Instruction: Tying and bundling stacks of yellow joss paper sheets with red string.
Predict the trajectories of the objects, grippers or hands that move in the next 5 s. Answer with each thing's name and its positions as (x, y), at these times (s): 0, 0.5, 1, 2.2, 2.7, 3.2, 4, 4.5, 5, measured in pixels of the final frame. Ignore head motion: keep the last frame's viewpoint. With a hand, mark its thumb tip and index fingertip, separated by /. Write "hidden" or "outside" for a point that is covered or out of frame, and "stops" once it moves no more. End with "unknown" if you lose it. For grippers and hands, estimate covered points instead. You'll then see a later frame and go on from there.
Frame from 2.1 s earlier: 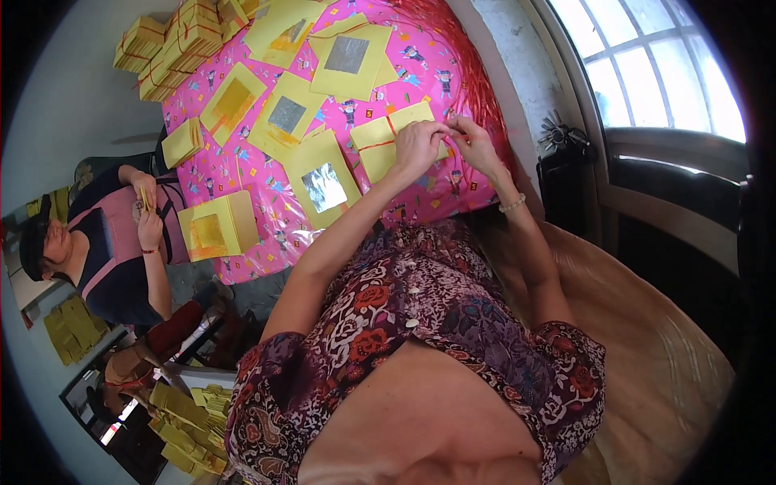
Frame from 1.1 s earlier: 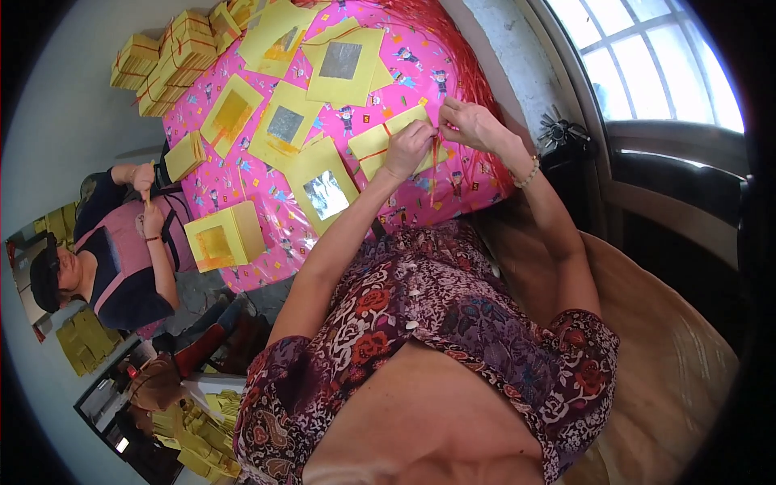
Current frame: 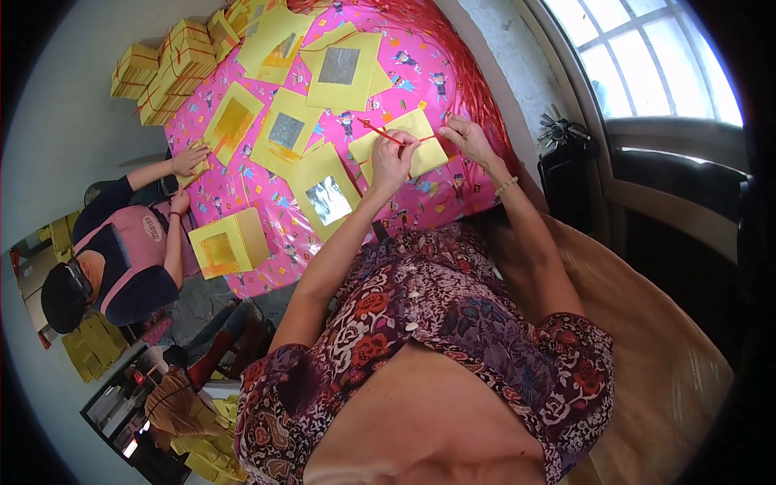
red string: (401, 143) (418, 126) (389, 140) (427, 140) (423, 141) (416, 144) (402, 148) (405, 147) (406, 153)
left hand: (416, 143)/(411, 143) (426, 126)/(431, 131) (432, 127)/(435, 126) (432, 135)/(434, 131) (433, 137)/(430, 133) (420, 150)/(414, 148) (363, 154)/(357, 147) (370, 149)/(359, 145) (382, 156)/(364, 141)
right hand: (440, 129)/(457, 134) (449, 125)/(458, 126) (434, 124)/(444, 118) (442, 131)/(435, 130) (439, 132)/(439, 129) (444, 137)/(449, 130) (432, 133)/(427, 139) (434, 129)/(429, 133) (426, 139)/(427, 136)

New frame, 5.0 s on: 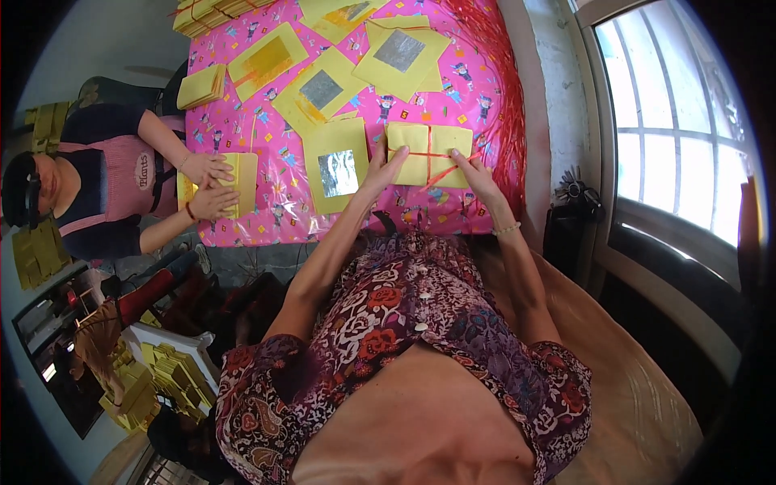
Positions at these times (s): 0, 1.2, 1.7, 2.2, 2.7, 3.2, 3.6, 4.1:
red string: (429, 155) (419, 145) stops
left hand: (407, 149)/(392, 128) (402, 162)/(385, 139) (387, 157)/(362, 144) (389, 153)/(375, 144) (387, 152)/(377, 145) (371, 152)/(371, 148) (380, 153)/(373, 147) (382, 157)/(376, 152)
right hand: (455, 151)/(453, 148) (458, 157)/(450, 144) (468, 160)/(464, 150) (465, 163)/(459, 155) stops

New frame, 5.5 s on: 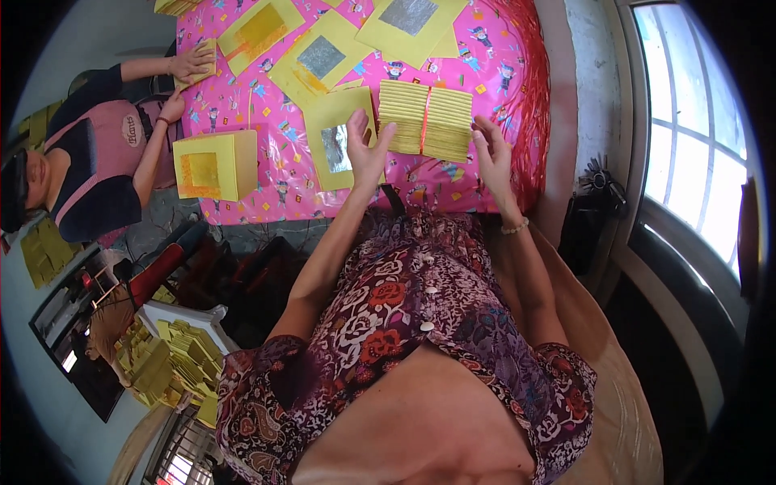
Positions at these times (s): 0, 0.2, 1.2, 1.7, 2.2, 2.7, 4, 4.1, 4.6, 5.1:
left hand: (389, 124)/(361, 107) (400, 122)/(374, 99) (401, 121)/(391, 106) (399, 125)/(375, 108) (401, 126)/(385, 109) (400, 128)/(387, 107) unknown
right hand: (474, 134)/(477, 119) (465, 124)/(471, 108) (474, 139)/(474, 132) (479, 142)/(477, 131) (470, 142)/(469, 132) (471, 146)/(467, 135) (484, 101)/(473, 87) unknown

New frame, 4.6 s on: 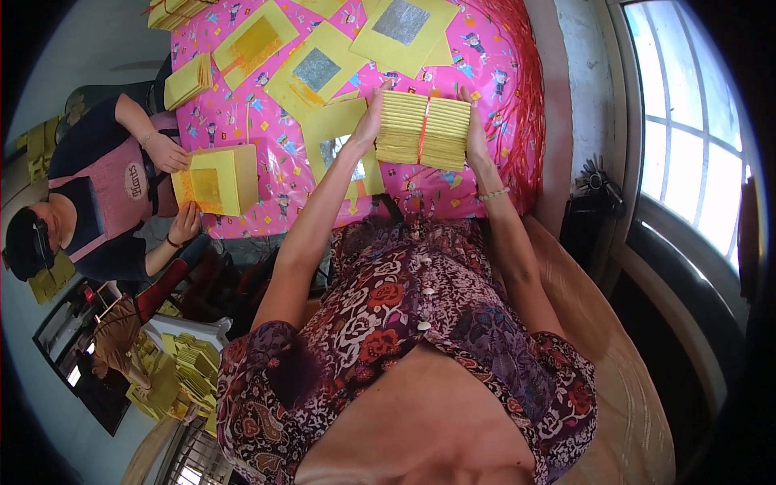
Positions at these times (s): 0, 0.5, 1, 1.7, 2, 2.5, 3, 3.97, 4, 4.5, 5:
yellow joss paper bundle: (423, 130) (424, 132) (424, 132) (424, 125) (424, 123) (424, 129) (424, 132) (427, 131) (427, 130) (423, 108) (421, 102)
red string: (424, 127) (426, 128) (425, 129) (425, 124) (425, 122) (425, 127) (425, 130) (428, 128) (427, 128) (429, 95) (422, 101)
left hand: (377, 86)/(390, 80) (374, 70)/(392, 71) (364, 79)/(377, 76) (385, 117)/(382, 106) (388, 110)/(384, 102) (417, 123)/(400, 90) (419, 135)/(407, 101) (406, 120)/(393, 91) (402, 117)/(387, 89) (364, 89)/(387, 84) (390, 101)/(372, 82)
right hand: (475, 99)/(461, 88) (477, 75)/(457, 67) (487, 90)/(467, 86) (466, 128)/(461, 113) (466, 120)/(459, 112) (446, 120)/(460, 97) (442, 129)/(459, 102) (455, 121)/(472, 98) (463, 120)/(481, 98) (477, 105)/(454, 100) (453, 109)/(457, 91)

